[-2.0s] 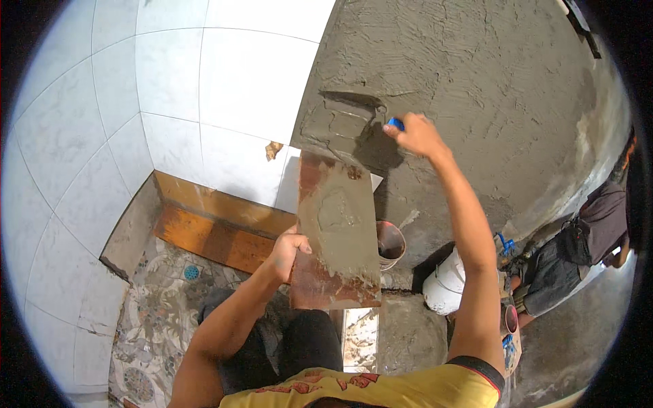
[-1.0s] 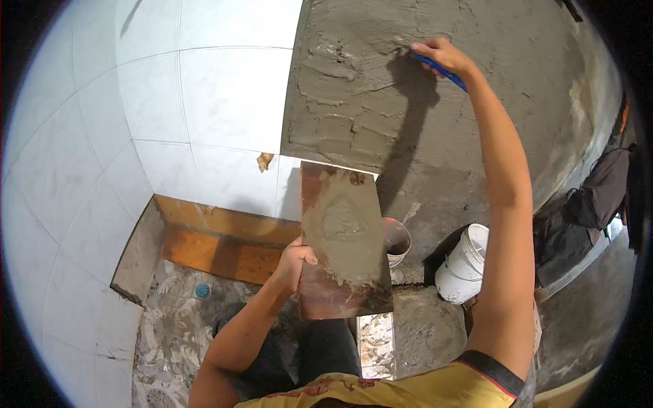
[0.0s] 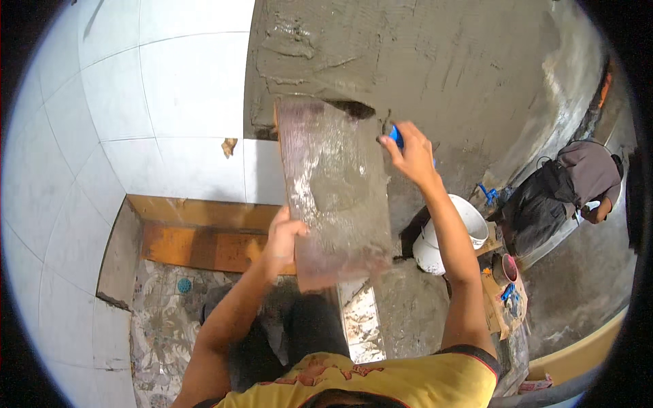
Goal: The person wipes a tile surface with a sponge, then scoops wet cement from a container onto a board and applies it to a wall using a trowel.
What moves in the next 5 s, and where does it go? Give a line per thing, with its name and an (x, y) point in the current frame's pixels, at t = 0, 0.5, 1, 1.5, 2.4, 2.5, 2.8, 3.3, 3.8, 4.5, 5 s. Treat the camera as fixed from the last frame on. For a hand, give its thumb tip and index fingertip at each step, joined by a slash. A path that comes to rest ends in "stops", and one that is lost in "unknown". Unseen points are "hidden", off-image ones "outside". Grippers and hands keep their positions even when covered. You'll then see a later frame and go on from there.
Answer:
metal trowel with blue handle: (380, 115) (365, 58) (392, 69) (417, 75) (397, 111) (388, 60) (341, 23) outside outside outside outside
brown rectangular mortar board: (334, 192) (329, 228) (318, 224) (313, 220) (347, 167) (336, 187) (321, 190) stops
left hand: (305, 229)/(308, 194) (301, 247)/(309, 220) (292, 243)/(299, 211) (287, 241)/(293, 214) (324, 211)/(326, 171) (319, 229)/(322, 194) (308, 224)/(310, 196) (305, 221)/(307, 191) (303, 222)/(306, 197) stops
right hand: (383, 139)/(392, 127) (381, 69)/(392, 66) (403, 85)/(404, 96) (420, 98)/(430, 98) (408, 134)/(419, 123) (396, 83)/(408, 76) (355, 40)/(371, 38) outside outside outside outside/(417, 5)

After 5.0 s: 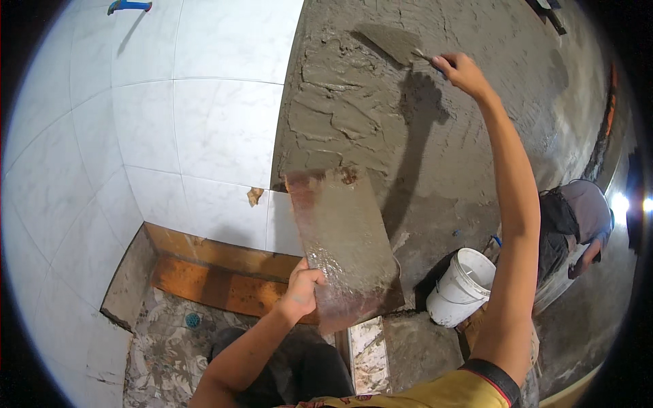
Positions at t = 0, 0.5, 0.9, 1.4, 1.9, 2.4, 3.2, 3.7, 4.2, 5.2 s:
metal trowel with blue handle: (410, 50) (417, 46) (438, 279) (463, 374) outside outside (447, 362) (447, 376) (425, 377) (472, 329)
brown rectangular mortar board: (343, 248) (342, 249) (382, 306) (417, 359) (437, 362) (429, 365) (378, 358) (365, 355) (362, 352) (430, 336)
left hand: (323, 278)/(328, 253) (322, 281)/(330, 254) (354, 310)/(363, 295) (401, 347)/(402, 349) (423, 350)/(425, 354) (408, 353)/(413, 347) (355, 363)/(360, 353) (340, 362)/(347, 354) (340, 359)/(346, 354) (408, 345)/(419, 339)
right hand: (429, 56)/(437, 62) (432, 49)/(443, 59) (466, 262)/(464, 287) (466, 385)/(465, 390) (417, 407)/(424, 401) outside (439, 373)/(441, 373) (444, 388)/(448, 389) (426, 379)/(426, 382) (473, 361)/(480, 348)

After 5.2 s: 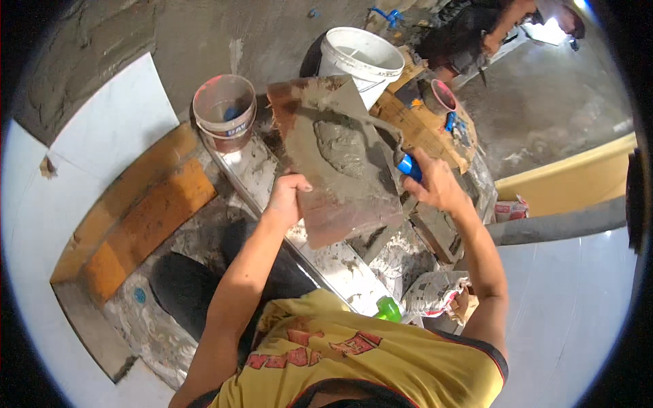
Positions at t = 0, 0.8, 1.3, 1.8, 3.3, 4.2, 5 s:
metal trowel with blue handle: (388, 133) outside hidden hidden hidden hidden outside

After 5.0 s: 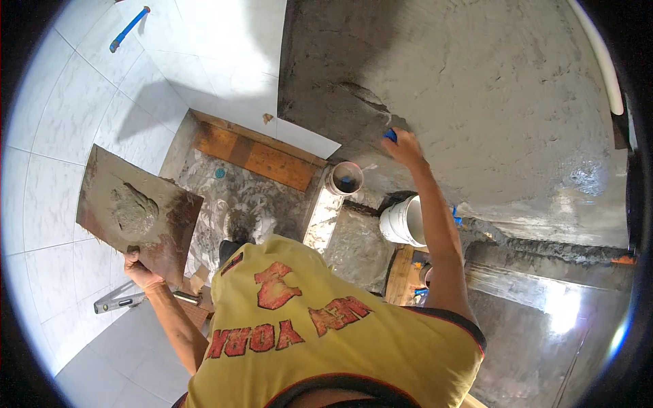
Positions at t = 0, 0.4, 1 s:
metal trowel with blue handle: (382, 111) (396, 94) (410, 82)
brown rectangular mortar board: (138, 212) (147, 196) (162, 194)
left hand: (137, 252)/(134, 229) (142, 238)/(139, 214) (155, 237)/(154, 218)
right hand: (382, 140)/(390, 126) (403, 126)/(406, 121) (422, 112)/(425, 110)

